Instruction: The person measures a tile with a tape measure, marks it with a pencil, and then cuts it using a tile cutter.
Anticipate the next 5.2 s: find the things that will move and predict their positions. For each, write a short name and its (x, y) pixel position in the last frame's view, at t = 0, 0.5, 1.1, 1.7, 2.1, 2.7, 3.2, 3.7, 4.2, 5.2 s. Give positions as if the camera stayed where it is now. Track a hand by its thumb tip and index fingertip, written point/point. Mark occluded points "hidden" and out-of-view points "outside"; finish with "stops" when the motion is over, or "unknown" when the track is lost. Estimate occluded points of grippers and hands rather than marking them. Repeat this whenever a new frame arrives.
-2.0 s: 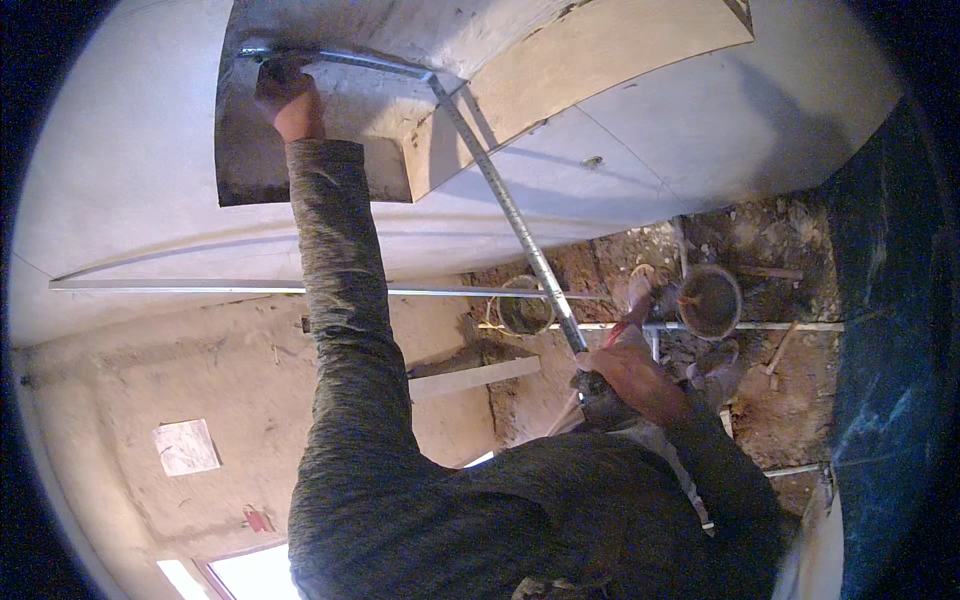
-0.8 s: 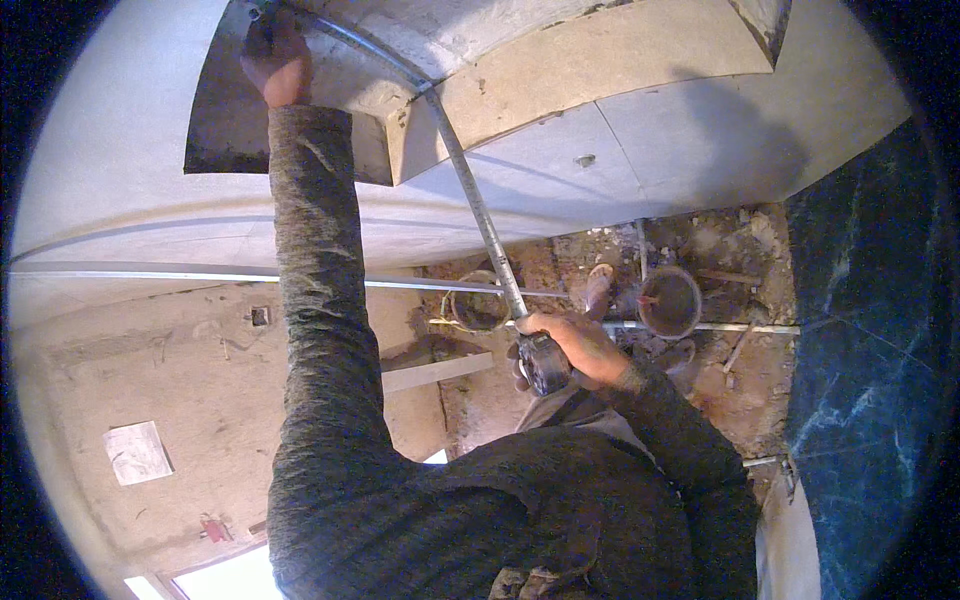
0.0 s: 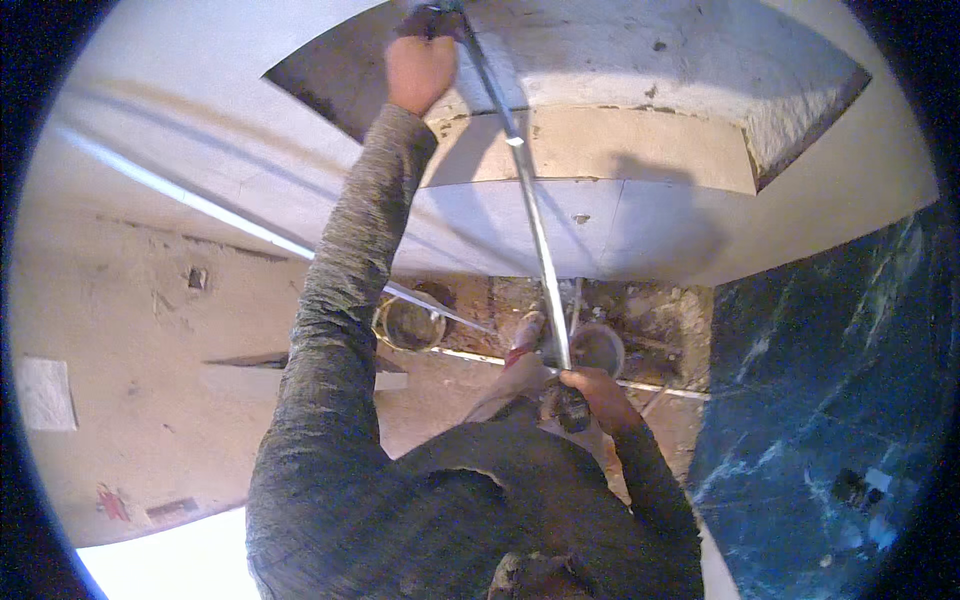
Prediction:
red and silver tape measure: (570, 406) (604, 466) (520, 455) (337, 504) (307, 521) (272, 546) (278, 560) (245, 548) (203, 516) (169, 452)
black pencil: hidden (477, 281) (359, 430) (312, 492) (289, 511) (234, 529) (214, 553) (137, 528) hidden hidden
left hand: (448, 30)/(444, 27) (491, 280)/(491, 290) (441, 433)/(449, 423) (311, 497)/(317, 493) (289, 523)/(293, 517) (272, 558)/(270, 552) (276, 564)/(275, 559) (241, 547)/(242, 541) (199, 511)/(200, 507) (165, 445)/(168, 444)
right hand: (564, 379)/(553, 381) (603, 432)/(599, 437) (494, 443)/(496, 445) (325, 503)/(331, 504) (301, 521)/(307, 522) (240, 534)/(243, 534) (216, 554)/(219, 553) (143, 527)/(140, 530) (109, 508)/(108, 509) (87, 438)/(86, 438)

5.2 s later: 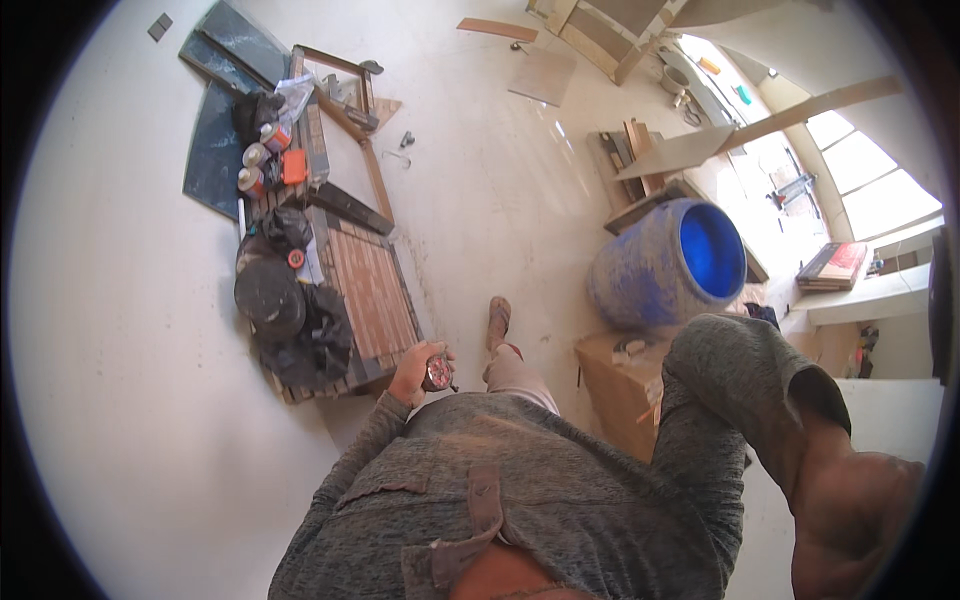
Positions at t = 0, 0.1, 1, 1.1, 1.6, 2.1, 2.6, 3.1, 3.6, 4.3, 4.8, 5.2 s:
red and silver tape measure: (437, 372) (447, 340) (448, 121) (448, 107) (468, 97) (467, 108) (459, 98) (452, 99) (453, 91) (455, 90) (467, 94) (468, 99)
large beige square tile: (345, 162) (345, 162) (345, 162) (345, 162) (345, 162) (345, 162) (345, 162) (342, 161) (343, 184) (354, 168) (361, 131) (393, 60)
left hand: (438, 343)/(446, 346) (441, 310)/(451, 313) (422, 144)/(427, 139) (404, 154)/(404, 152) (365, 161)/(347, 170) (341, 156)/(320, 163) (331, 155)/(309, 160) (330, 154)/(311, 157) (332, 181)/(322, 185) (338, 147)/(330, 152) (351, 98)/(342, 104) (390, 16)/(385, 21)

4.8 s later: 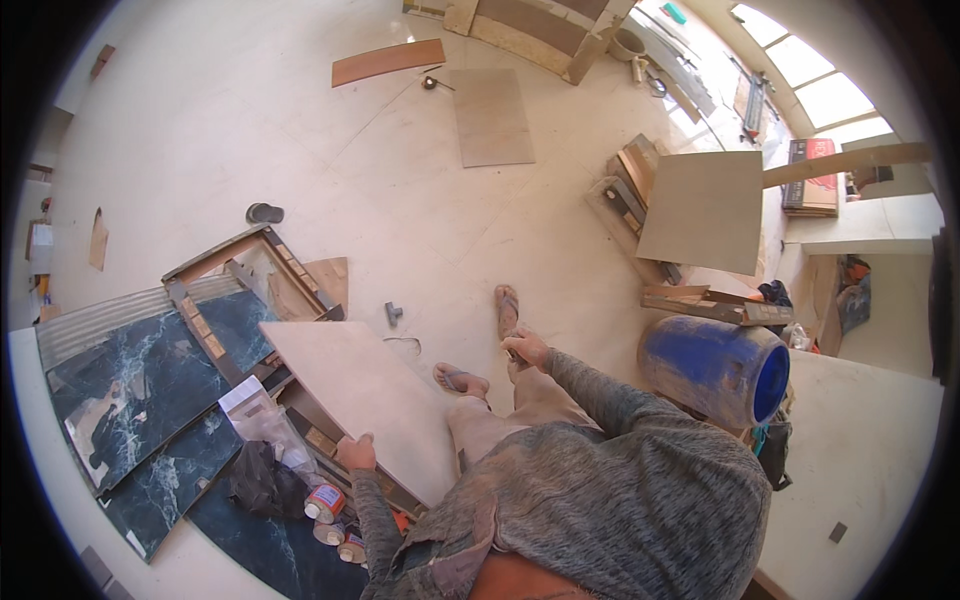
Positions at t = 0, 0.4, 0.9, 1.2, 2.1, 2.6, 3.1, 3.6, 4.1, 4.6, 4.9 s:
red and silver tape measure: (514, 349) (501, 321) (510, 237) (555, 187) (594, 121) (586, 138) (582, 136) (576, 130) stops
large beige square tile: (375, 402) (374, 358) (355, 218) (399, 167) (506, 134) (512, 145) (511, 143) stops
left hand: (369, 431)/(361, 438) (366, 383)/(356, 382) (429, 140)/(408, 142) (384, 63)/(371, 58) (442, 97)/(436, 102) (457, 126)/(449, 129) stops
right hand: (502, 345)/(504, 343) (482, 312)/(487, 315) (508, 233)/(504, 238) (552, 186)/(550, 189) (593, 120)/(595, 124) (585, 137)/(588, 141) (581, 134)/(584, 138) (574, 130)/(577, 133) stops

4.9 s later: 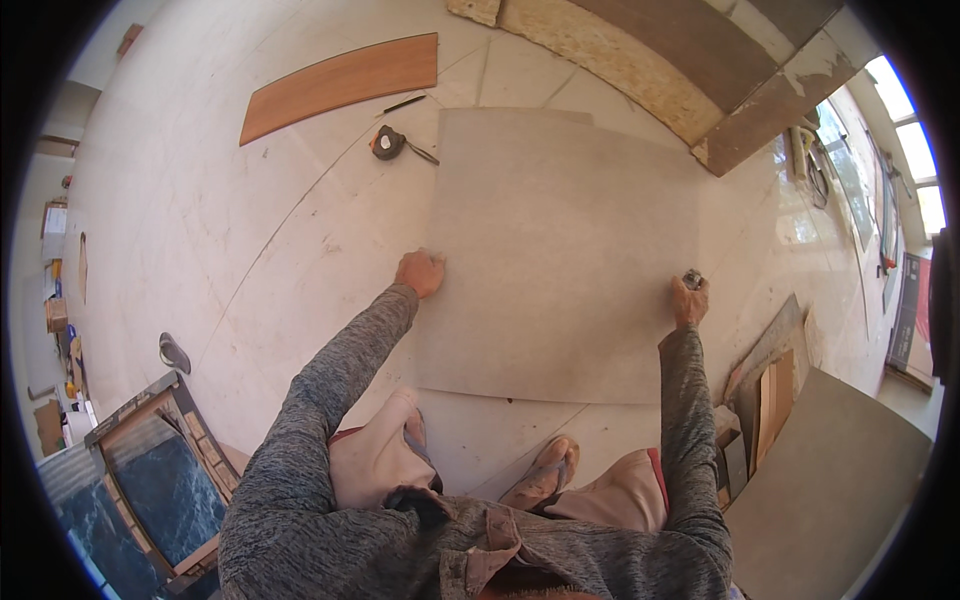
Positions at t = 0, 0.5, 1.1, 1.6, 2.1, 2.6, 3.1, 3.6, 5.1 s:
red and silver tape measure: (691, 280) (694, 278) (685, 276) (683, 322) (680, 336) stops
black and orange tape measure: (387, 142) (387, 142) (387, 142) (389, 141) (351, 141) (373, 123) (399, 173) (473, 383) (501, 395)
black pencil: (402, 103) (402, 103) (402, 103) (402, 103) (402, 103) (408, 102) (412, 128) (499, 319) hidden
left hand: (443, 256)/(425, 260) (444, 256)/(426, 260) (446, 253)/(427, 253) (405, 156)/(410, 130) (371, 135)/(361, 124) (396, 119)/(388, 109) (409, 149)/(409, 155) (502, 345)/(509, 353) (484, 382)/(489, 377)
right hand: (678, 279)/(697, 278) (680, 277)/(702, 274) (670, 279)/(696, 274) (674, 330)/(691, 310) (670, 347)/(688, 314) (673, 352)/(689, 325) (635, 331)/(641, 314) (520, 353)/(501, 335) (485, 403)/(502, 377)

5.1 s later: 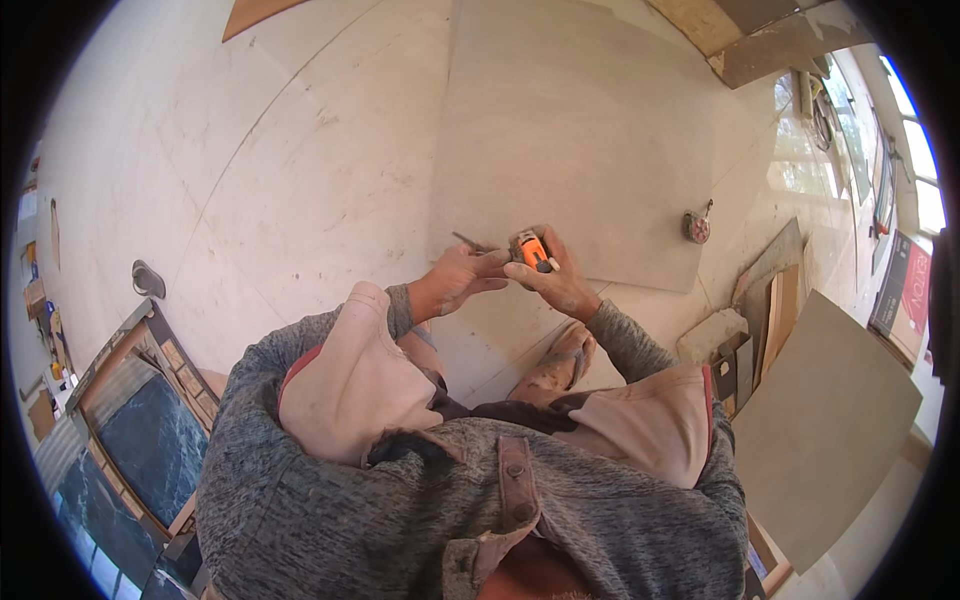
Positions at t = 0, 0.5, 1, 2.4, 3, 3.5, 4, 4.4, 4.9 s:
red and silver tape measure: (696, 226) (696, 226) (696, 226) (696, 226) (696, 226) (696, 226) (723, 214) (758, 224) (767, 226)
black and orange tape measure: (531, 252) (517, 275) (587, 262) (641, 274) (609, 272) (652, 336) stops
black pencil: hidden hidden hidden (678, 263) (666, 277) (720, 265) hidden hidden hidden
left hand: (502, 249)/(503, 248) (505, 274)/(503, 270) (435, 245)/(430, 251) (477, 205)/(470, 184) (538, 207)/(529, 188) (543, 194)/(532, 181) (538, 205)/(528, 190) (462, 195)/(452, 168) (425, 222)/(416, 227)
right hand: (507, 267)/(522, 244) (498, 304)/(517, 264) (564, 283)/(590, 252) (624, 293)/(650, 265) (592, 293)/(620, 265) (664, 275)/(695, 255) (710, 220)/(727, 213) (756, 217)/(756, 216) (764, 220)/(763, 221)

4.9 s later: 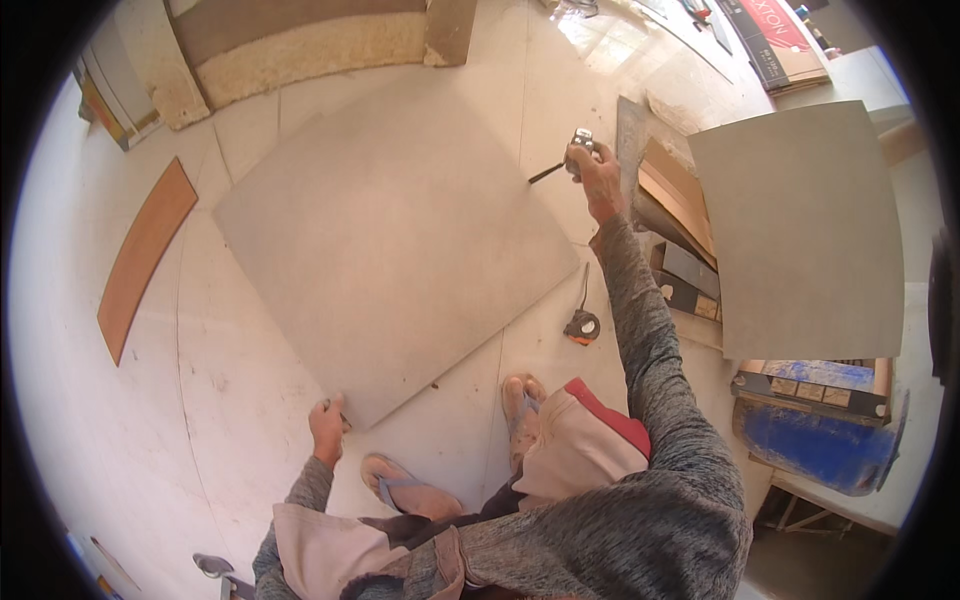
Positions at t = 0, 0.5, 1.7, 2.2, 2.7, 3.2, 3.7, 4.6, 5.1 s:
red and silver tape measure: (581, 150) (629, 123) (452, 370) (530, 295) (542, 292) (545, 290) (545, 291) (543, 305) (546, 307)
black pencil: hidden hidden hidden hidden hidden (563, 251) (566, 251) (571, 316) (523, 330)
left hand: (341, 398)/(340, 406) (335, 396)/(339, 404) (396, 400)/(389, 396) (355, 421)/(349, 422) (349, 422)/(342, 419) (365, 382)/(347, 375) (501, 314)/(490, 302) stops
right hand: (572, 148)/(578, 144) (615, 117)/(616, 117) (460, 393)/(453, 353) (538, 310)/(537, 280) (553, 305)/(547, 271) (559, 305)/(546, 270) (556, 306)/(543, 269) (559, 296)/(531, 304) (498, 337)/(495, 339)

